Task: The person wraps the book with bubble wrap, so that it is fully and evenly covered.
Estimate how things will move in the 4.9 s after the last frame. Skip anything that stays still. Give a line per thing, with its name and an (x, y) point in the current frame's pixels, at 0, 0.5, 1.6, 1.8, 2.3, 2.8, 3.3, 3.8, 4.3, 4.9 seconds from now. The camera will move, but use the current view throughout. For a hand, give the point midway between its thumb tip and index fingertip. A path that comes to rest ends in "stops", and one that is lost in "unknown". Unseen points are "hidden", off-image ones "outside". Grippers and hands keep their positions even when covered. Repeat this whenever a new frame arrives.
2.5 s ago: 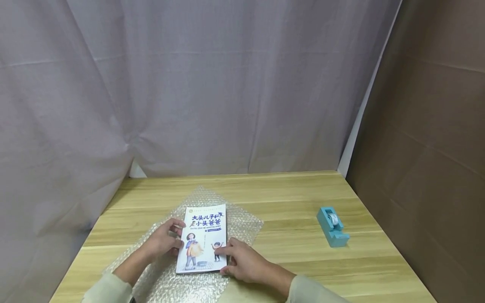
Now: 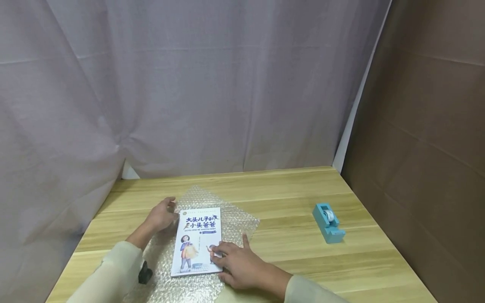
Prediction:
left hand: (185, 205) (185, 203) (189, 200) (189, 201) (194, 203) (195, 221) (193, 225) (198, 225) (203, 224) (202, 225)

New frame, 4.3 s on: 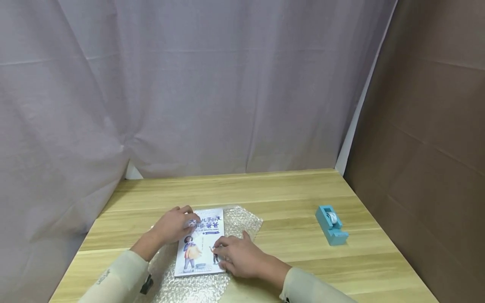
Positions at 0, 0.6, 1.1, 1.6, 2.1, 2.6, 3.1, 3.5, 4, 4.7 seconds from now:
left hand: (206, 224) (205, 225) (205, 225) (205, 226) (204, 224) (201, 229) (197, 249) (194, 270) (190, 301) outside
right hand: (224, 258) (215, 244) stops

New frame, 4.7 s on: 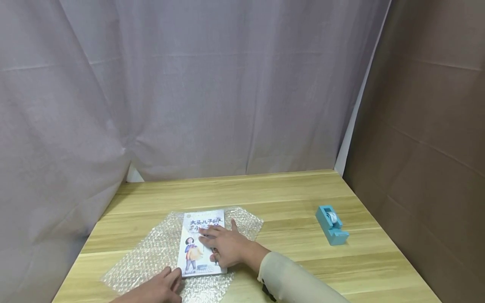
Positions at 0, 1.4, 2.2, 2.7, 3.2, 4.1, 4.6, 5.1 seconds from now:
bubble wrap sheet: (186, 256) hidden (186, 251) (186, 248) (188, 246) stops

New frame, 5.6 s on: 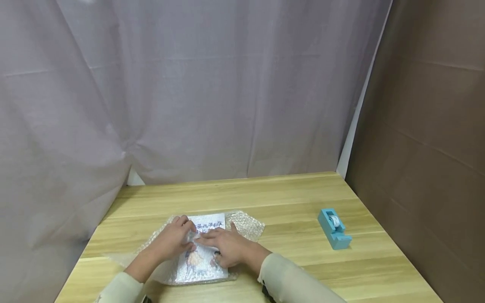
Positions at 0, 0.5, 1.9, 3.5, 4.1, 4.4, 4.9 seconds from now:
bubble wrap sheet: (190, 248) (191, 248) (191, 248) hidden (194, 246) (201, 245) (206, 245)

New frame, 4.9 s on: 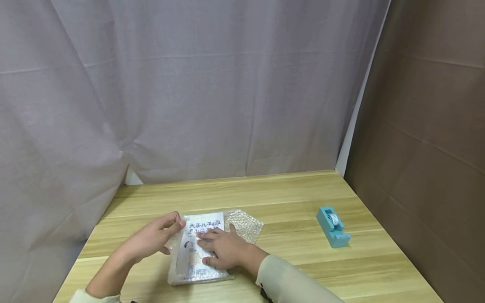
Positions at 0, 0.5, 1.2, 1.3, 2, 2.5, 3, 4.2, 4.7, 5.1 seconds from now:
left hand: (193, 227) (208, 232) (217, 240) (219, 241) (219, 251) (221, 254) (217, 259) (227, 235) stops
right hand: (207, 250) (209, 251) (214, 254) (214, 253) (214, 252) (211, 253) (214, 251) (229, 243) (260, 223) (262, 219)

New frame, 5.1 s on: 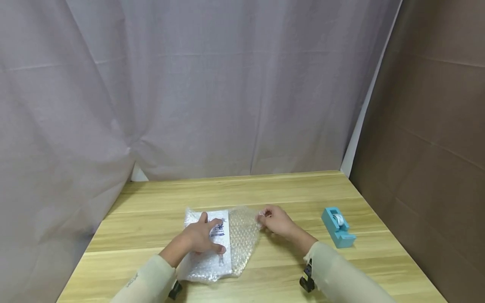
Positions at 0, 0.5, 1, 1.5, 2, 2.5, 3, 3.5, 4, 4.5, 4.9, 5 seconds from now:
left hand: (232, 233) (233, 233) (233, 233) (230, 234) (226, 242) (227, 235) (224, 232) (221, 223) (215, 225) (212, 225) stops
right hand: (266, 218) (255, 210) (244, 214) (238, 216) (233, 216) (231, 225) (229, 228) (228, 233) (228, 234) (230, 227) (225, 232) (224, 234)

